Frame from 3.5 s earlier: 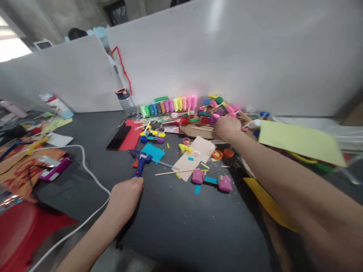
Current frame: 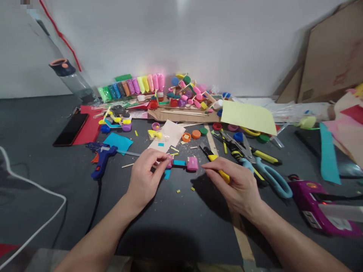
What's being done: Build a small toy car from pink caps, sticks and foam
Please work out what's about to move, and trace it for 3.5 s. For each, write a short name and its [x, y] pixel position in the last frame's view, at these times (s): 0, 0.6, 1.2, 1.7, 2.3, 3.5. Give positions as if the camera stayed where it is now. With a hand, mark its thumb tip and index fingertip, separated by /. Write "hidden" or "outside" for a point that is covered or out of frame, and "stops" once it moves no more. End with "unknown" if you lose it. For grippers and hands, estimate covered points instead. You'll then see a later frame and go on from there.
blue hot glue gun: [103, 155] [103, 155] [103, 155] [103, 155] [103, 155] [95, 147]
short wooden stick: hidden [186, 179] [187, 182] [183, 173] [129, 152] [90, 164]
left hand: [168, 158]/[170, 163] [185, 177]/[189, 183] [191, 183]/[191, 183] [180, 173]/[184, 177] [127, 153]/[127, 155] [88, 166]/[90, 166]
right hand: [207, 168]/[202, 170] [196, 183]/[192, 181] [192, 182]/[190, 186] [200, 173]/[196, 170] [193, 178]/[186, 178] [189, 171]/[185, 175]

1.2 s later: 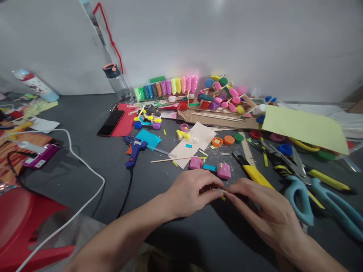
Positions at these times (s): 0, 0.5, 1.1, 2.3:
blue hot glue gun: [135, 148] [135, 148] [135, 148] [130, 141]
short wooden stick: [222, 190] [220, 180] [172, 150] [127, 156]
left hand: [227, 193]/[225, 193] [217, 179]/[220, 184] [170, 151]/[170, 152] [126, 157]/[126, 157]
right hand: [228, 192]/[226, 195] [239, 183]/[233, 180] [233, 188]/[224, 186] [228, 179]/[222, 182]

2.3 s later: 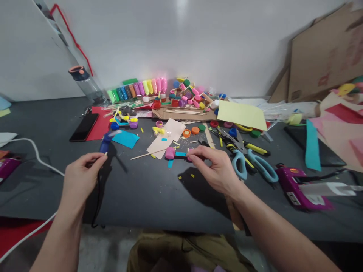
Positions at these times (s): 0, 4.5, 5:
short wooden stick: [105, 154] [165, 144] [165, 142]
left hand: [105, 155]/[105, 156] [168, 143]/[165, 148] [166, 142]/[165, 148]

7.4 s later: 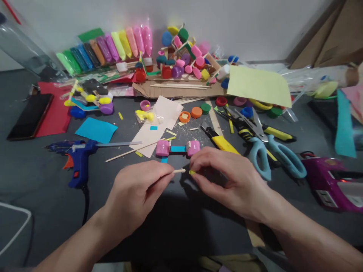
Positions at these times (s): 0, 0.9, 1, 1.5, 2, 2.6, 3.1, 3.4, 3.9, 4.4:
small yellow foam piece: [192, 173] [188, 175] [187, 174] [186, 174] [185, 174] stops
left hand: [169, 172]/[173, 179] [176, 175]/[177, 180] [176, 176]/[177, 181] [178, 174]/[179, 179] [175, 174]/[178, 178] [176, 175]/[179, 180] [171, 176]/[178, 182] [173, 178]/[179, 183] [174, 178]/[179, 184] [175, 178]/[178, 188]

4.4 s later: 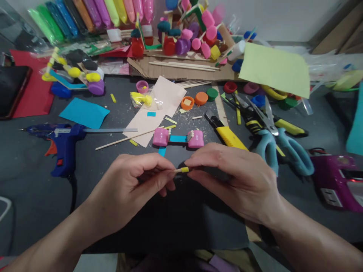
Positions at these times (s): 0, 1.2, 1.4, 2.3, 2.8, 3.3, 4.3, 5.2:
blue hot glue gun: [64, 141] [64, 141] [64, 141] [64, 141] [64, 141] [38, 137] hidden [216, 137]
short wooden stick: [179, 171] [180, 174] [180, 174] [170, 163] hidden hidden [169, 155] [188, 175]
small yellow foam piece: [185, 170] [186, 172] [186, 173] [179, 170] hidden hidden [173, 165] [190, 185]
left hand: [173, 171]/[177, 182] [173, 174]/[177, 185] [175, 173]/[179, 182] [170, 159]/[168, 164] unknown
right hand: [190, 170]/[188, 166] [189, 174]/[187, 172] [191, 175]/[189, 177] [199, 158]/[194, 161] [155, 175]/[154, 181] [36, 163]/[54, 148] [236, 134]/[248, 140] [181, 183]/[192, 172]

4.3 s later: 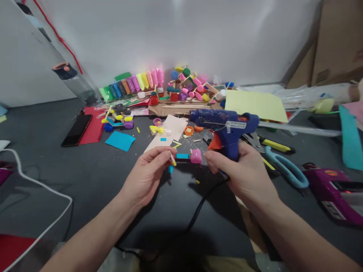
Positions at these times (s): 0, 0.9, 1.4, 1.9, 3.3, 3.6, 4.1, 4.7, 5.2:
blue hot glue gun: [226, 128] [192, 148] [197, 144] [201, 144] [230, 161] [221, 157] [224, 158] [221, 154] [138, 145]
short wooden stick: [172, 158] [183, 170] [188, 164] [188, 165] [166, 150] [166, 150] [166, 150] [166, 153] [163, 163]
small yellow foam piece: [175, 163] [185, 176] [188, 171] [187, 172] [163, 154] [163, 154] [164, 154] [165, 158] [161, 168]
left hand: [175, 149]/[175, 152] [189, 160]/[182, 163] [187, 165]/[186, 166] [191, 167]/[191, 172] [164, 155]/[163, 154] [164, 156]/[163, 155] [166, 155]/[165, 155] [166, 155]/[166, 162] [163, 169]/[162, 174]
right hand: [204, 147]/[215, 151] [179, 174]/[187, 171] [184, 163]/[190, 167] [185, 163]/[188, 168] [216, 181]/[211, 179] [208, 173]/[207, 176] [208, 175]/[209, 179] [211, 171]/[208, 176] [143, 150]/[156, 169]

